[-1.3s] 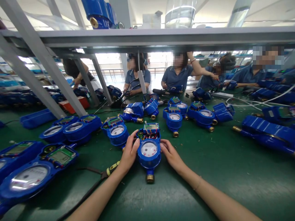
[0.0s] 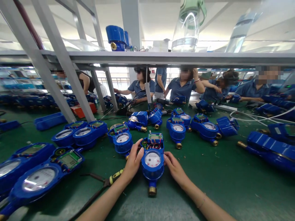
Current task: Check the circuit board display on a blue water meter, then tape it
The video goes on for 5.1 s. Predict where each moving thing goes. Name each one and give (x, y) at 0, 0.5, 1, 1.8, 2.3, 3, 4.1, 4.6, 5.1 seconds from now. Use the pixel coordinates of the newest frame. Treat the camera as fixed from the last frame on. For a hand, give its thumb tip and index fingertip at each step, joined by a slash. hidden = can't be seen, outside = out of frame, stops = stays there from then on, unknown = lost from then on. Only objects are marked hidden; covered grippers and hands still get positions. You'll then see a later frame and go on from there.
roll of yellow tape: (115, 127) (115, 127) (115, 127) (115, 127) (115, 127) (116, 105) (141, 148) (142, 130) (137, 125)
left hand: (142, 148)/(142, 139) (142, 147)/(143, 140) (142, 146)/(143, 140) (143, 148)/(143, 139) (122, 109)/(120, 107) (116, 105)/(113, 102) (130, 143)/(136, 132) (142, 132)/(145, 120) (132, 124)/(137, 118)
right hand: (163, 155)/(162, 156) (165, 155)/(162, 159) (166, 154)/(162, 160) (163, 154)/(163, 161) (165, 151)/(164, 153) (172, 137)/(170, 139) (153, 152)/(147, 160) (146, 128)/(149, 136) (142, 124)/(144, 131)

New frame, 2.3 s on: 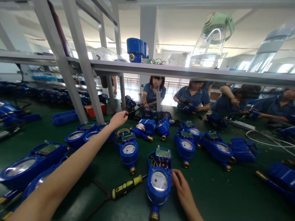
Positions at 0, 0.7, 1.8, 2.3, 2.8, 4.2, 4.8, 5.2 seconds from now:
roll of yellow tape: (123, 133) (126, 113) (151, 183) (154, 161) (148, 150) (151, 152) (153, 139) (164, 139)
left hand: (131, 118)/(130, 115) (126, 113)/(124, 109) (140, 173)/(148, 160) (153, 162)/(158, 149) (143, 148)/(149, 143) (149, 151)/(154, 146) (152, 143)/(152, 139) (152, 148)/(158, 142)
right hand: (172, 173)/(169, 173) (182, 161)/(178, 161) (166, 194)/(156, 196) (159, 162)/(161, 167) (154, 151)/(154, 157) (152, 155)/(157, 159) (154, 147)/(157, 139) (155, 147)/(154, 144)

